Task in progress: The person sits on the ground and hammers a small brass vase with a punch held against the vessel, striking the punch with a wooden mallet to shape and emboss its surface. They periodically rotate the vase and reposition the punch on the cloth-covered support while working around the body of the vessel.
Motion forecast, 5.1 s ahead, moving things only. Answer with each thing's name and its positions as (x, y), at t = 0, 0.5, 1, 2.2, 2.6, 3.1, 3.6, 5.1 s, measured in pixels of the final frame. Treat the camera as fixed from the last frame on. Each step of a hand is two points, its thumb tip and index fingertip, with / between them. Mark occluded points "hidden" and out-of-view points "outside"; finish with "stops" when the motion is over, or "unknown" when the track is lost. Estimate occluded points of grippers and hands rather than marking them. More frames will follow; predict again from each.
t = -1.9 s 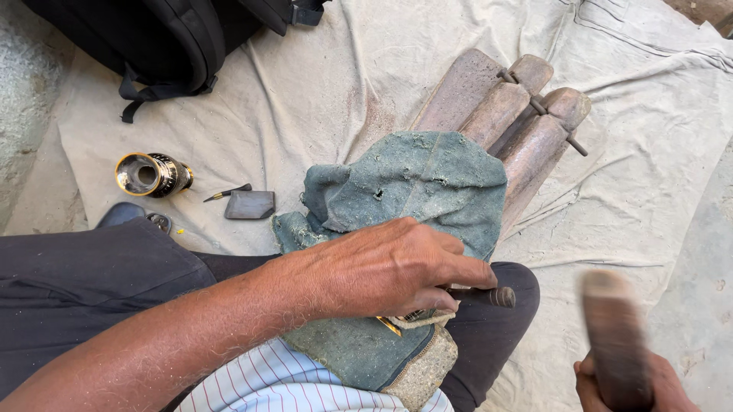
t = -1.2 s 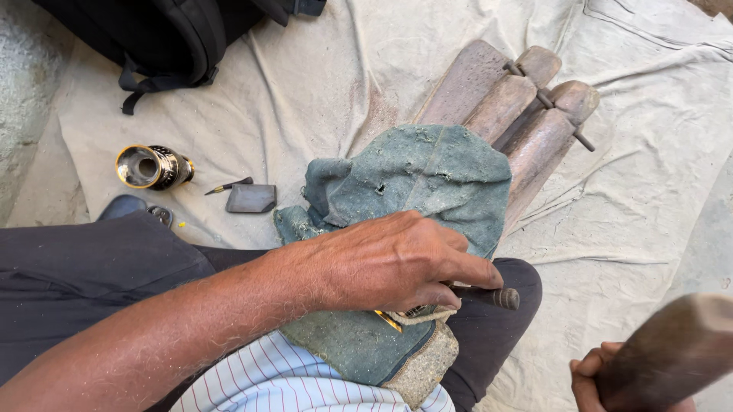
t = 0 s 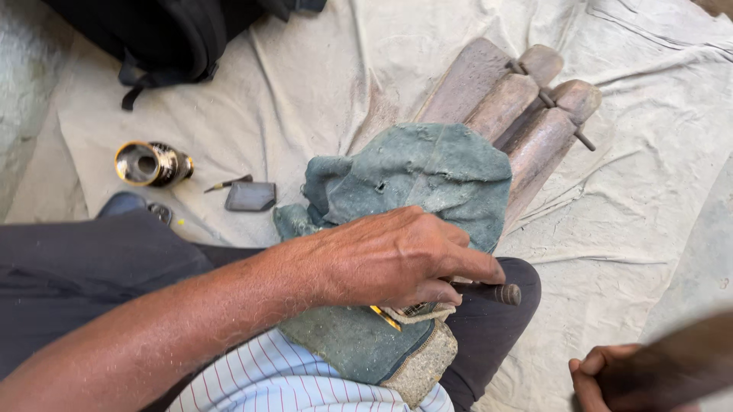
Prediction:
wooden mallet: (676, 368) (646, 390) (655, 329) (643, 338) (678, 375) (655, 385) (567, 326) (663, 340)
dark metal punch: (486, 291) (487, 288) (478, 276) (488, 284) (487, 281) (482, 280) (476, 285) (483, 288)
left hand: (459, 318)/(505, 283) (464, 316)/(510, 275) (459, 307)/(491, 267) (458, 311)/(502, 270) (459, 312)/(499, 272) (455, 309)/(493, 270) (460, 312)/(497, 275) (454, 310)/(496, 275)
right hand: (582, 371)/(610, 357) (600, 361)/(625, 352) (581, 363)/(608, 339) (588, 368)/(604, 346) (603, 361)/(623, 343) (608, 357)/(647, 353) (576, 364)/(599, 340) (562, 365)/(578, 376)

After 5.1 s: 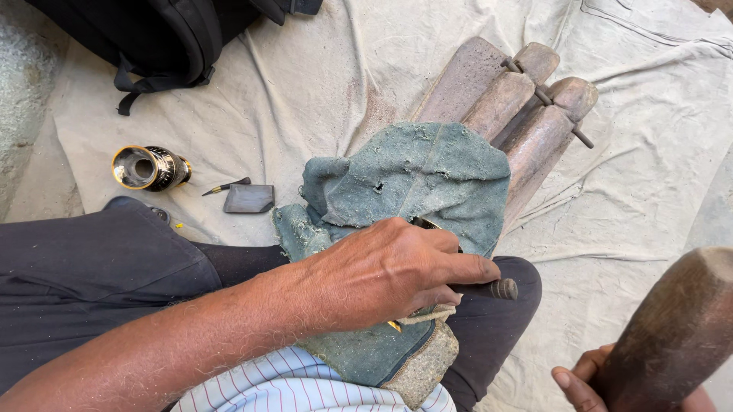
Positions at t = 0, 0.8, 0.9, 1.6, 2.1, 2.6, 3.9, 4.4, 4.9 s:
wooden mallet: (664, 338) (584, 317) (521, 305) (483, 296) (534, 313) (693, 345) (630, 325) (583, 340) (668, 329)
dark metal punch: (482, 287) (425, 257) (424, 274) (397, 259) (416, 237) (451, 255) (460, 282) (454, 286) (464, 287)
black and gold engraved brass vase: (413, 305) (413, 305) (413, 305) (417, 274) (418, 288) stops
left hand: (454, 310)/(495, 275) (415, 287)/(435, 246) (394, 285)/(421, 252) (387, 277)/(395, 247) (414, 272)/(419, 230) (443, 288)/(460, 242) (445, 305)/(477, 270) (443, 306)/(479, 273) (444, 309)/(481, 275)
right hand: (564, 364)/(580, 375) (506, 349)/(521, 324) (466, 339)/(483, 303) (438, 332)/(456, 294) (479, 349)/(500, 318) (567, 394)/(604, 341) (652, 352)/(647, 314) (616, 352)/(631, 321) (613, 355)/(632, 331)

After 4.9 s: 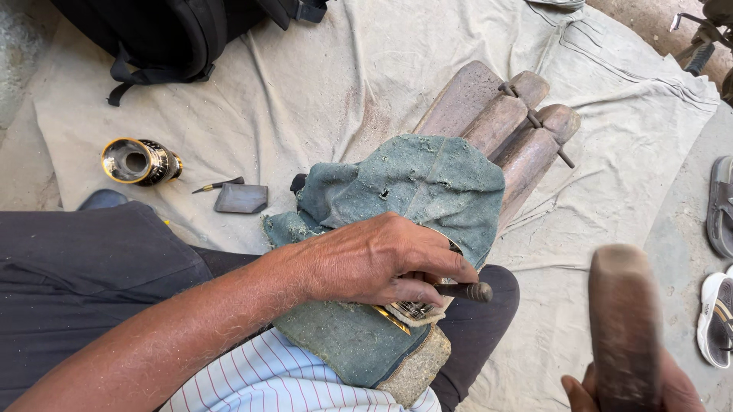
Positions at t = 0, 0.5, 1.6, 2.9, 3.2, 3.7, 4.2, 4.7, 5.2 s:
wooden mallet: (625, 334) (574, 333) (649, 302) (617, 321) (569, 330) (649, 327) (591, 282) (576, 256) (566, 261)
dark metal punch: (458, 291) (460, 289) (454, 245) (473, 273) (473, 277) (472, 263) (450, 241) (452, 242) (456, 245)
left hand: (438, 312)/(474, 280) (439, 309)/(474, 277) (449, 279)/(455, 239) (456, 295)/(487, 261) (452, 301)/(490, 265) (458, 289)/(488, 254) (448, 268)/(458, 220) (447, 272)/(458, 225) (452, 275)/(466, 229)
right hand: (578, 358)/(595, 336) (570, 361)/(586, 346) (563, 356)/(603, 323) (577, 360)/(601, 330) (576, 361)/(599, 340) (575, 357)/(596, 349) (608, 327)/(625, 288) (591, 310)/(592, 250) (574, 313)/(571, 247)

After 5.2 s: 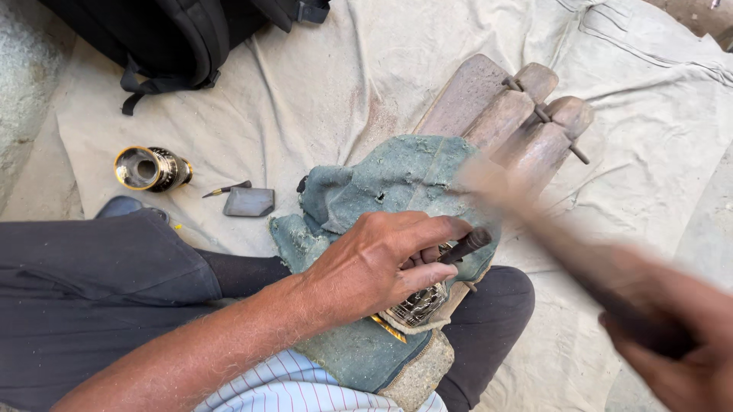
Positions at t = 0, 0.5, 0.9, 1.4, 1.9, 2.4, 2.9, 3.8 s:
wooden mallet: (584, 263) (611, 315) (615, 313) (626, 314) (707, 322) (707, 375) (644, 297) (723, 298)
dark metal punch: (460, 248) (466, 257) (469, 263) (469, 268) (472, 273) (469, 260) (469, 258) (466, 253)
left hand: (456, 280)/(470, 231) (451, 287)/(476, 239) (455, 291)/(484, 245) (458, 295)/(490, 253) (454, 297)/(491, 258) (459, 290)/(476, 248) (457, 290)/(481, 241) (456, 287)/(475, 236)
right hand: (593, 319)/(590, 249) (609, 330)/(623, 279) (610, 337)/(629, 291) (607, 342)/(629, 298) (611, 345)/(632, 301) (616, 346)/(639, 303) (621, 335)/(642, 290) (626, 346)/(643, 299)

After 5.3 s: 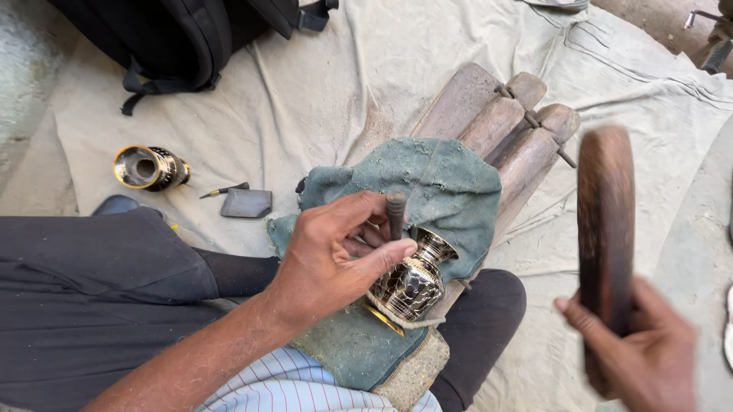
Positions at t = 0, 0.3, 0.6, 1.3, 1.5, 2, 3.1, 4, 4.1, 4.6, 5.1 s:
wooden mallet: (606, 257) (537, 308) (601, 367) (534, 316) (531, 312) (561, 309) (646, 386) (563, 283) (513, 281) (600, 271) (528, 294)
dark metal punch: (395, 222) (438, 269) (441, 274) (428, 272) (429, 270) (435, 270) (450, 261) (457, 272) (455, 272) (461, 275) (456, 271)
left hand: (410, 251)/(402, 221) (435, 301)/(442, 256) (438, 304)/(445, 262) (426, 289)/(433, 254) (424, 289)/(431, 251) (429, 293)/(439, 256) (446, 284)/(458, 245) (438, 293)/(458, 256) (439, 293)/(458, 260) stops
right hand: (570, 310)/(593, 284) (492, 350)/(512, 311) (522, 371)/(569, 325) (568, 345)/(580, 287) (564, 359)/(578, 298) (567, 356)/(599, 290) (567, 359)/(596, 350) (561, 334)/(567, 303) (551, 343)/(556, 300) (554, 332)/(576, 290) (555, 343)/(556, 303)

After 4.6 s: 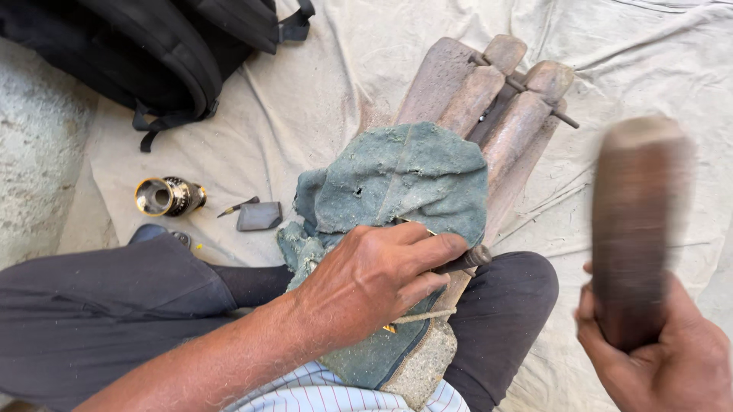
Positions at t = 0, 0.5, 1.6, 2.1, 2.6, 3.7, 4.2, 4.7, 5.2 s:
wooden mallet: (633, 240) (555, 275) (594, 274) (529, 330) (508, 319) (503, 318) (505, 320) (503, 323) (599, 351)
dark metal punch: (460, 262) (455, 259) (457, 247) (386, 267) (373, 248) hidden (295, 178) (401, 225) (469, 279)
left hand: (441, 289)/(460, 248) (445, 286)/(459, 247) (446, 278)/(461, 235) (405, 292)/(388, 237) (413, 291)/(387, 225) (331, 229)/(330, 216) (302, 192)/(316, 172) (406, 259)/(420, 229) (449, 301)/(487, 267)
right hand: (587, 314)/(607, 264) (593, 326)/(587, 281) (634, 323)/(642, 286) (497, 369)/(515, 346) (473, 342)/(486, 328) (471, 333)/(481, 324) (474, 339)/(483, 327) (474, 351)/(486, 334) (504, 390)/(527, 396)

